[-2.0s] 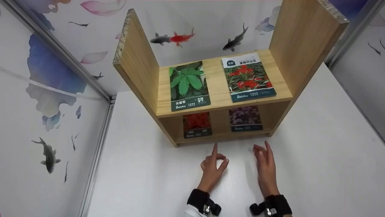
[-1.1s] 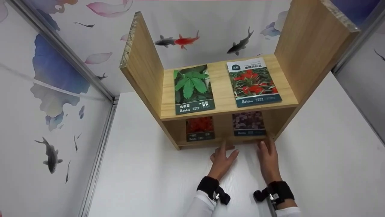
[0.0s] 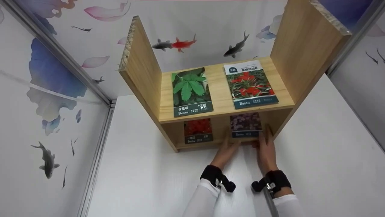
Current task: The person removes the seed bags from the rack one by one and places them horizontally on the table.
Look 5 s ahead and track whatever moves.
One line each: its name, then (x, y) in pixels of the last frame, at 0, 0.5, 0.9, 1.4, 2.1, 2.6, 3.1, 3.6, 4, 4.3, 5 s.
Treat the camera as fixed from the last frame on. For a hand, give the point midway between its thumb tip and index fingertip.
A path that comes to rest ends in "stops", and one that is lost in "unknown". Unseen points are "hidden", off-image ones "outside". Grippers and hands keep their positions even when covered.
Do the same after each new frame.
purple flower seed bag: (245, 121) (245, 121) (246, 123) (245, 129) (243, 146) (239, 150) (224, 155) (209, 162) (196, 169) (186, 175) (175, 175)
left hand: (235, 133) (236, 133) (236, 136) (234, 141) (229, 158) (224, 162) (210, 167) (197, 175) (186, 183) (177, 189) (171, 188)
right hand: (266, 130) (262, 130) (261, 133) (260, 139) (260, 159) (256, 165) (240, 168) (225, 173) (213, 178) (204, 181) (191, 180)

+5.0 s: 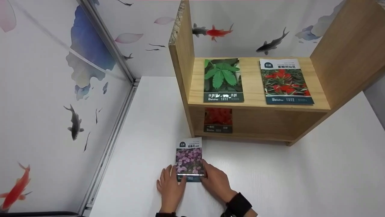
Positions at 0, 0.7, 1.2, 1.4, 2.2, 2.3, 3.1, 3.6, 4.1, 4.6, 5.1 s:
glossy red salvia seed bag: (218, 117) (218, 117) (218, 117) (218, 117) (222, 116) (222, 117) (227, 126) (226, 143) (226, 153) (228, 163) (228, 165)
left hand: (183, 171) (191, 161) (206, 143) (211, 135) (216, 129) (216, 129) (216, 139) (214, 153) (213, 166) (214, 172) (214, 175)
right hand: (204, 167) (213, 159) (239, 145) (238, 141) (237, 127) (237, 127) (245, 139) (242, 153) (242, 165) (243, 174) (242, 176)

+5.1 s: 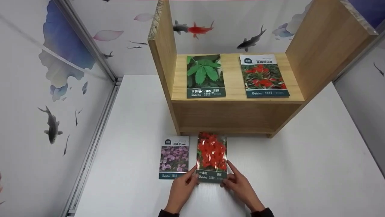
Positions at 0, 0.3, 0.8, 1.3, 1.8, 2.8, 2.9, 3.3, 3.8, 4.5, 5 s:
red balsam seed bag with white header: (263, 76) (263, 76) (263, 76) (263, 76) (263, 76) (263, 76) (263, 76) (263, 76) (264, 76) (269, 98) (270, 118)
left hand: (200, 170) (201, 171) (200, 170) (200, 170) (206, 163) (246, 117) (248, 113) (253, 98) (253, 91) (251, 110) (251, 132)
right hand: (228, 169) (227, 169) (225, 169) (223, 168) (234, 157) (291, 108) (291, 105) (293, 93) (284, 90) (291, 113) (292, 135)

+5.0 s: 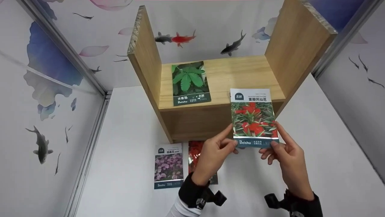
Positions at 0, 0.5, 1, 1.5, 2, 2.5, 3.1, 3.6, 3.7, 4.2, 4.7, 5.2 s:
red balsam seed bag with white header: (254, 118) (248, 145) (241, 159) (236, 166) (234, 163) stops
green leaf seed bag: (191, 83) (191, 83) (191, 83) (191, 83) (191, 83) (191, 83) (191, 83) (191, 83) (191, 83) (191, 83) (203, 102) (239, 124)
left hand: (237, 133) (231, 159) (229, 170) (227, 175) (227, 172) (216, 158) (183, 122) (179, 106) (180, 103) (185, 103) (196, 125) (229, 150)
right hand: (276, 133) (267, 159) (258, 172) (254, 178) (251, 176) (254, 158) (234, 117) (218, 97) (216, 95) (210, 96) (228, 110) (266, 135)

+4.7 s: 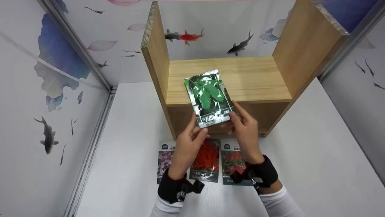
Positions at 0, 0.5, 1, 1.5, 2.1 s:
green leaf seed bag: (211, 99) (245, 122) (276, 147) (272, 155) (270, 159)
left hand: (203, 121) (236, 147) (263, 167) (264, 170) (262, 173)
right hand: (235, 108) (272, 134) (297, 164) (291, 169) (289, 172)

